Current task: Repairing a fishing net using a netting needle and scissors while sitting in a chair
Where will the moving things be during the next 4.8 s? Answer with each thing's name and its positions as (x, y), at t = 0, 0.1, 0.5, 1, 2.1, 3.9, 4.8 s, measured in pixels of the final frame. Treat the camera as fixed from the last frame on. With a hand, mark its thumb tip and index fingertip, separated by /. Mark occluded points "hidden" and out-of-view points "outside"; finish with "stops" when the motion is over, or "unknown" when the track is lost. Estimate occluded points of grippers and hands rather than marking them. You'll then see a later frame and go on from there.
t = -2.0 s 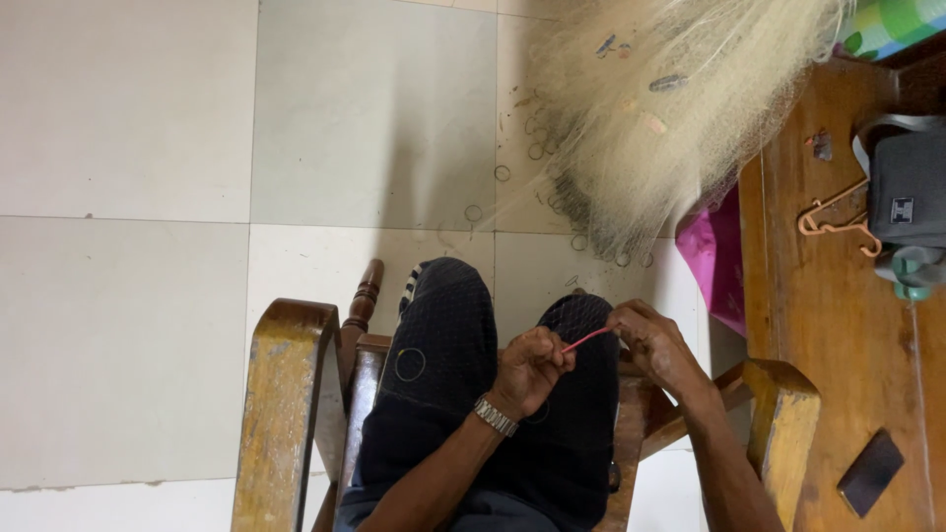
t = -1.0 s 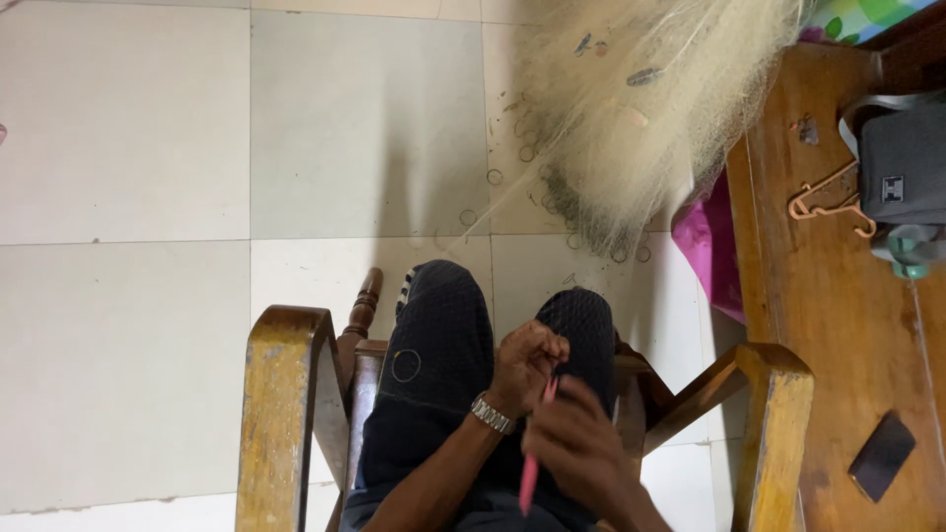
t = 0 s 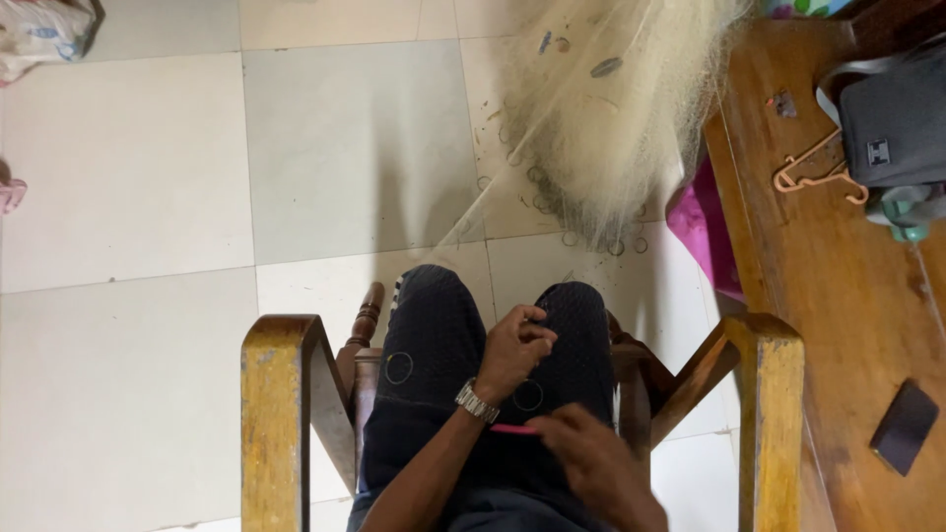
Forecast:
pink netting needle: (529, 430) (545, 427) (394, 502) (571, 349) (474, 394) (576, 265) (547, 341)
pale nylon fishing net: (613, 112) (610, 110) (600, 103) (596, 106) (601, 112) (594, 104) (590, 108)
left hand: (548, 343)/(545, 319) (549, 336)/(540, 331) (541, 340)/(538, 348) (530, 337)/(531, 348) (532, 348)/(531, 348) (538, 343)/(540, 342) (546, 346)/(546, 350)
right hand: (556, 441)/(527, 423) (567, 438)/(547, 419) (396, 513)/(381, 491) (590, 359)/(576, 341) (490, 380)/(490, 376) (585, 282)/(578, 274) (561, 353)/(557, 334)

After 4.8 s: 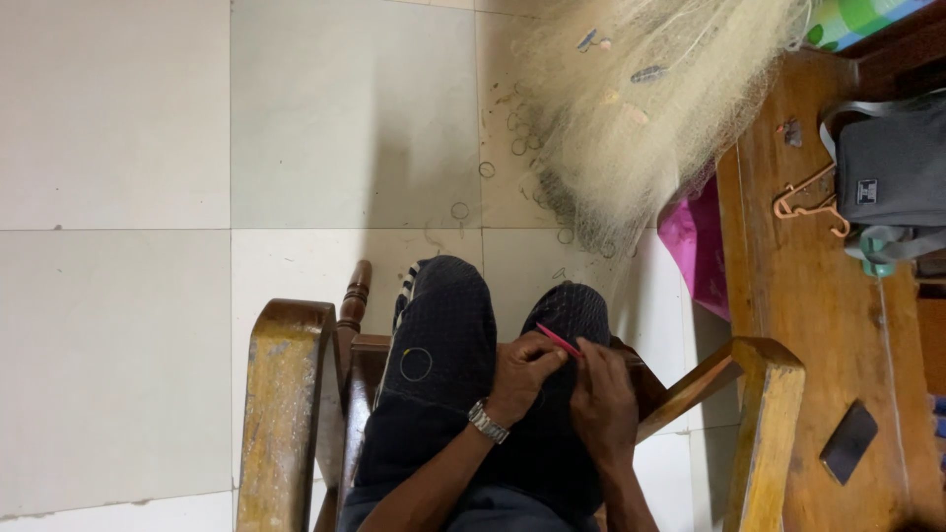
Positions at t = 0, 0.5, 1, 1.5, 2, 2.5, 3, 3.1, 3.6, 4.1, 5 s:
pink netting needle: (568, 347) (559, 355) (617, 357) (575, 390) (501, 517) outside (484, 482) (575, 380) (581, 361) (464, 452) (753, 321)
left hand: (564, 352)/(565, 356) (562, 349)/(561, 355) (561, 349)/(562, 355) (561, 351)/(562, 354) (558, 351)/(560, 355) (552, 369)/(555, 372) (544, 355)/(546, 366) (544, 352)/(545, 363) (543, 346)/(543, 353) (549, 347)/(549, 356) (548, 332)/(556, 321)
right hand: (581, 361)/(580, 341) (559, 348)/(557, 341) (630, 373)/(603, 354) (592, 385)/(576, 378) (507, 488)/(496, 486) outside (505, 462)/(497, 455) (591, 404)/(575, 385) (592, 359)/(584, 352) (497, 424)/(485, 425) (751, 324)/(740, 318)

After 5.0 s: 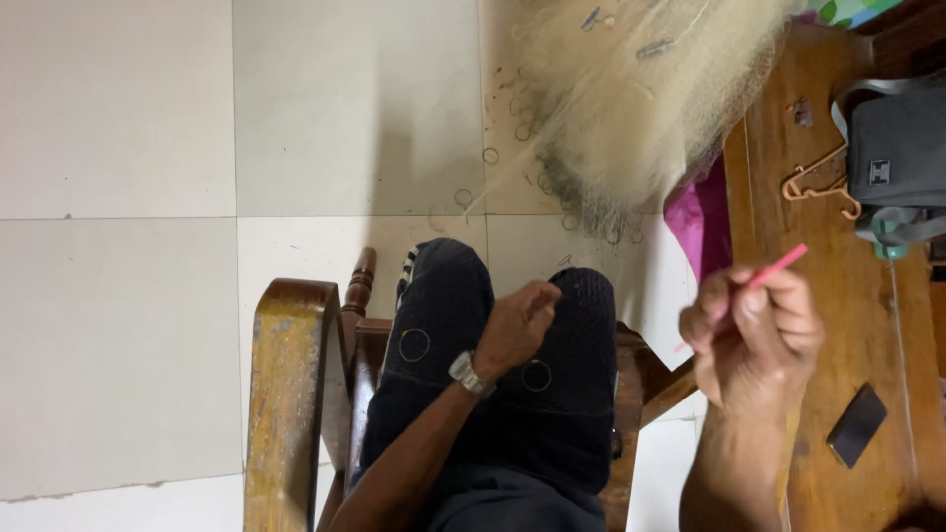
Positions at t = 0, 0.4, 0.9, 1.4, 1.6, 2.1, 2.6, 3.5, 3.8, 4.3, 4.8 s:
pink netting needle: (751, 287) (764, 319) (654, 338) (609, 367) (608, 363) (596, 359) (585, 353) (555, 313) (598, 253) (631, 185) (542, 149)
left hand: (549, 311)/(557, 299) (544, 317)/(537, 315) (509, 306)/(512, 312) (523, 375)/(508, 363) (528, 333)/(518, 309) (554, 331)/(552, 333) (555, 334)/(554, 329) (556, 338)/(552, 333) (557, 343)/(551, 339) (551, 348)/(544, 345) (555, 340)/(555, 336)
right hand: (749, 290)/(739, 283) (766, 323)/(763, 309) (654, 349)/(650, 330) (612, 373)/(603, 360) (610, 372)/(603, 363) (604, 370)/(595, 358) (595, 363)/(588, 348) (554, 316)/(555, 310) (600, 238)/(590, 240) (636, 163)/(624, 156) (545, 169)/(537, 154)

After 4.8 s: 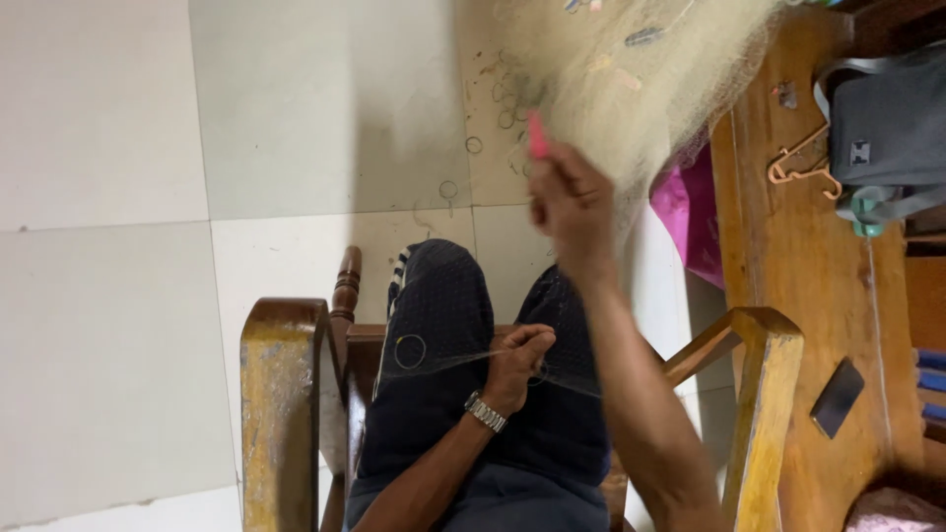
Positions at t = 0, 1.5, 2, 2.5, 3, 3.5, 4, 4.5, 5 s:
pink netting needle: (538, 148) (574, 256) (580, 344) (557, 317) (394, 495) (371, 402) (599, 333) (586, 340) (568, 334)
left hand: (552, 335)/(551, 332) (535, 326)/(533, 312) (553, 331)/(548, 333) (555, 331)/(552, 332) (555, 333)/(554, 336) (543, 335)/(549, 354) (539, 326)/(540, 335) stops
right hand: (542, 168)/(532, 154) (553, 288)/(539, 275) (589, 352)/(584, 338) (563, 326)/(563, 305) (433, 455)/(413, 445) (402, 406)/(385, 399) (614, 335)/(604, 328) (604, 341)/(596, 337) (574, 335)/(573, 325)

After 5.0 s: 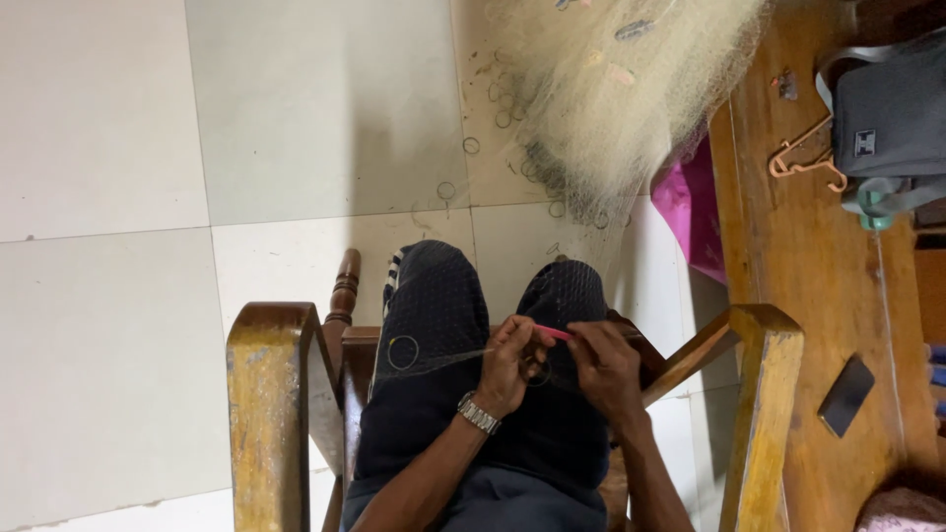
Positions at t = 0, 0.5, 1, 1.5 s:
pink netting needle: (562, 335) (451, 401) (700, 165) (616, 251)
left hand: (531, 323)/(535, 331) (530, 327)/(539, 337) (543, 328)/(541, 333) (547, 339)/(547, 334)
right hand: (568, 337)/(566, 327) (516, 332)/(518, 329) (704, 149)/(705, 143) (637, 258)/(620, 250)

